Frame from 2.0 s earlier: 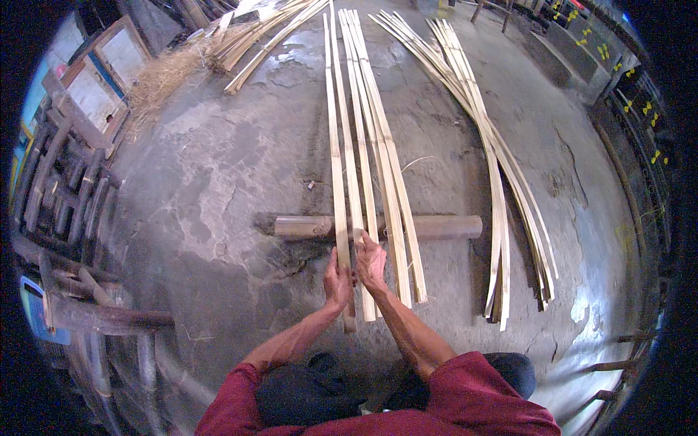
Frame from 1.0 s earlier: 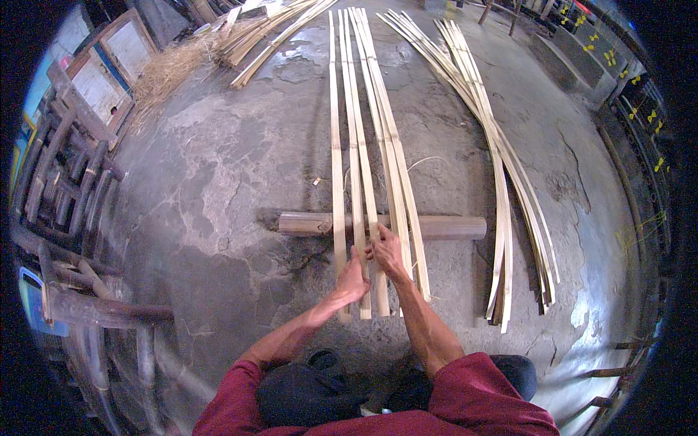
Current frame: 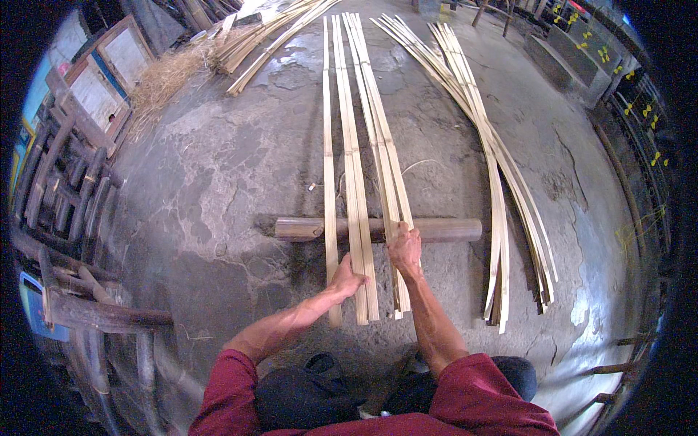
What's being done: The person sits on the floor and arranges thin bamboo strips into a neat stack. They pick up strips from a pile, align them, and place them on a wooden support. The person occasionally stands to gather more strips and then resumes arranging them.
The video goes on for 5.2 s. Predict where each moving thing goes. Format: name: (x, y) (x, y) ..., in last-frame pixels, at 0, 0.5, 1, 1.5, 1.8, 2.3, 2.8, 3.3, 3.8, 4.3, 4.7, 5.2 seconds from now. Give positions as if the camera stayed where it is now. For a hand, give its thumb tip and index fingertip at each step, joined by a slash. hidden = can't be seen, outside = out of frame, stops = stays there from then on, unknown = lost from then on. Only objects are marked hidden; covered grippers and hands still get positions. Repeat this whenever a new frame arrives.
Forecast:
thin bamboo strip: hidden (377, 151) (377, 151) (377, 151) (377, 151) (377, 151) (361, 149) (355, 153) (355, 153) (355, 153) (355, 153) hidden
thin bamboo strip: hidden hidden hidden hidden hidden hidden hidden hidden (382, 151) (382, 151) (376, 150) (350, 148)
left hand: (369, 278)/(359, 256) (361, 277)/(345, 247) (364, 278)/(346, 249) (364, 290)/(348, 265) (366, 292)/(354, 266) (340, 269)/(324, 240) (370, 287)/(367, 262) (370, 290)/(368, 260) (369, 294)/(367, 260) (363, 257)/(365, 224) (368, 249)/(364, 217) (368, 252)/(367, 224)
right hand: (394, 242)/(401, 226) (387, 247)/(397, 233) (398, 240)/(408, 229) (393, 241)/(396, 232) (398, 244)/(409, 223) (394, 240)/(398, 234) (372, 238)/(379, 232) (371, 244)/(380, 230) (371, 248)/(380, 233) (392, 247)/(400, 230) (380, 238)/(391, 227) (360, 219)/(371, 211)

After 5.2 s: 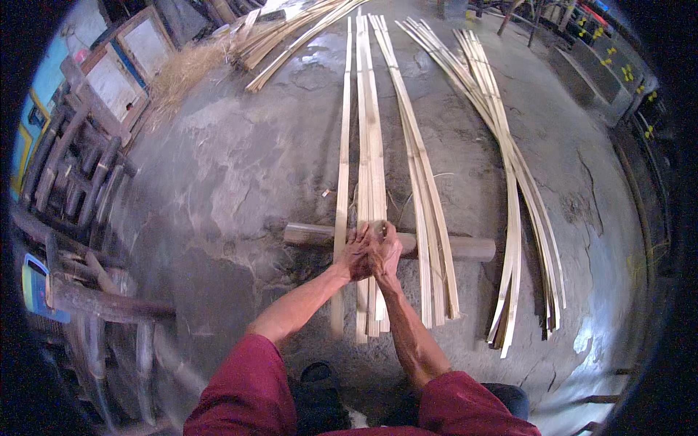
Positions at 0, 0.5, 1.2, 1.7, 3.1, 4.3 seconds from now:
thin bamboo strip: (368, 156) (357, 159) (350, 159) (350, 160) (348, 161) (352, 157)
left hand: (377, 264)/(379, 235) (340, 263)/(329, 239) (343, 260)/(331, 237) (338, 259)/(332, 234) (326, 242)/(328, 233) (328, 255)/(330, 257)
right hand: (372, 231)/(384, 223) (353, 243)/(360, 233) (342, 256)/(351, 242) (344, 257)/(350, 248) (333, 251)/(341, 240) (350, 258)/(356, 242)

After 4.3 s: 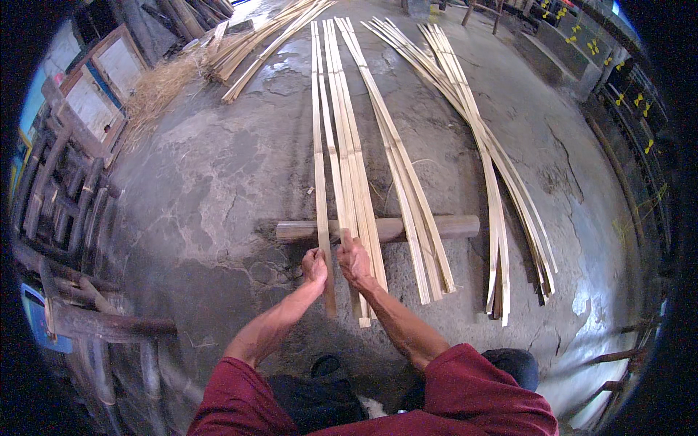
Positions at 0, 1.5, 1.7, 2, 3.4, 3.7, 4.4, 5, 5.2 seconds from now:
thin bamboo strip: hidden (368, 153) (367, 153) (369, 151) (361, 150) (352, 152) (336, 152) (346, 157) (349, 158)
left hand: (320, 250)/(322, 252) (382, 269)/(373, 236) (382, 268)/(373, 235) (381, 268)/(372, 237) (373, 267)/(370, 235) (363, 268)/(368, 238) (347, 260)/(349, 229) (357, 276)/(351, 231) (355, 275)/(350, 231)
right hand: (342, 249)/(345, 233) (392, 228)/(386, 227) (388, 227)/(387, 217) (385, 228)/(388, 216) (374, 225)/(380, 210) (359, 230)/(367, 219) (346, 236)/(354, 223) (355, 236)/(362, 225) (357, 238)/(363, 226)

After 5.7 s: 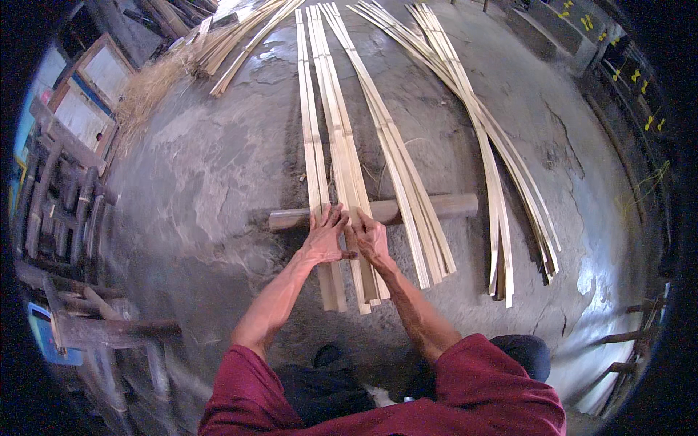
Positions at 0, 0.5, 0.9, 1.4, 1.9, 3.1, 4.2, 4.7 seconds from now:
thin bamboo strip: (341, 140) (347, 140) (362, 143) (358, 134) (358, 134) hidden hidden hidden
thin bamboo strip: hidden hidden hidden hidden (382, 133) (362, 133) (363, 128) (343, 132)
left hand: (352, 258)/(345, 215) (355, 256)/(345, 213) (361, 250)/(355, 211) (376, 254)/(367, 215) (387, 251)/(378, 214) (383, 250)/(376, 213) (392, 239)/(384, 209) (365, 231)/(360, 205)
right hand: (352, 226)/(358, 212) (357, 213)/(363, 200) (377, 222)/(381, 211) (393, 215)/(399, 204) (437, 216)/(441, 210) (383, 230)/(387, 211) (392, 212)/(398, 202) (360, 201)/(363, 197)

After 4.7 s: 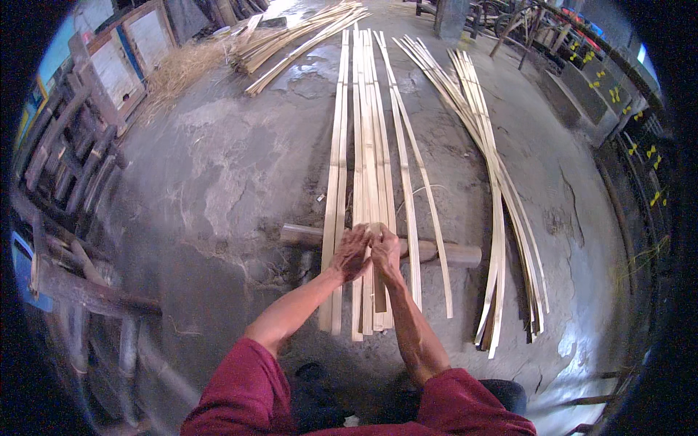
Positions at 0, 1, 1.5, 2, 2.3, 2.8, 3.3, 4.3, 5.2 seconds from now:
thin bamboo strip: (421, 166) (421, 166) (421, 166) (421, 166) (421, 166) (421, 166) (421, 166) (425, 173) (379, 167)
thin bamboo strip: (372, 163) (352, 164) (348, 165) (359, 166) (361, 166) hidden hidden hidden hidden
left hand: (369, 262)/(371, 237) (344, 259)/(340, 237) (333, 259)/(321, 247) (334, 260)/(321, 247) (332, 259)/(320, 242) (329, 257)/(331, 252) (317, 245)/(318, 242) (332, 253)/(318, 235) (354, 273)/(354, 245)
right hand: (373, 233)/(376, 230) (350, 241)/(357, 231) (338, 257)/(348, 244) (348, 239)/(362, 224) (354, 241)/(366, 225) (325, 246)/(335, 233) (319, 261)/(326, 251) (432, 254)/(442, 244) (378, 231)/(381, 227)

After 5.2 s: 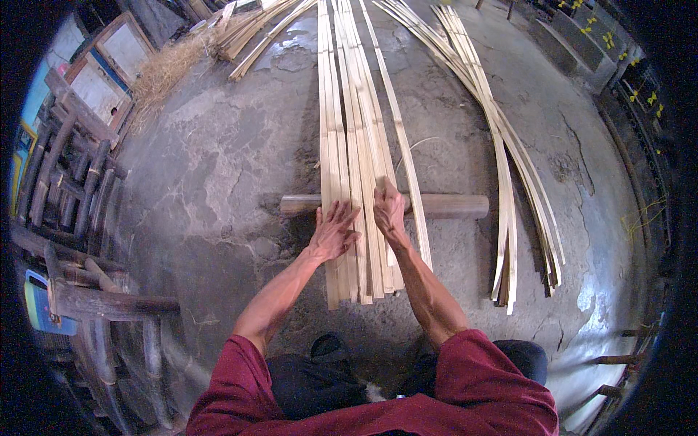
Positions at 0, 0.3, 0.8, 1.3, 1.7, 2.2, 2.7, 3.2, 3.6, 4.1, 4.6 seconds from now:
thin bamboo strip: (369, 125) (346, 130) (336, 129) stops
left hand: (359, 236)/(355, 208) (357, 234)/(351, 206) (349, 236)/(346, 204) (356, 235)/(348, 197) (353, 231)/(347, 196) (323, 204)/(305, 182) (303, 208)/(287, 200) (334, 227)/(340, 199) (338, 228)/(342, 204) (352, 236)/(344, 207) (366, 240)/(358, 206)
right hand: (377, 190)/(380, 186) (364, 204)/(369, 192) (352, 221)/(358, 201) (353, 208)/(360, 193) (351, 212)/(358, 198) (343, 227)/(352, 208) (345, 231)/(348, 215) (344, 232)/(351, 219) (343, 229)/(347, 210) (406, 216)/(413, 199) (417, 211)/(424, 200)

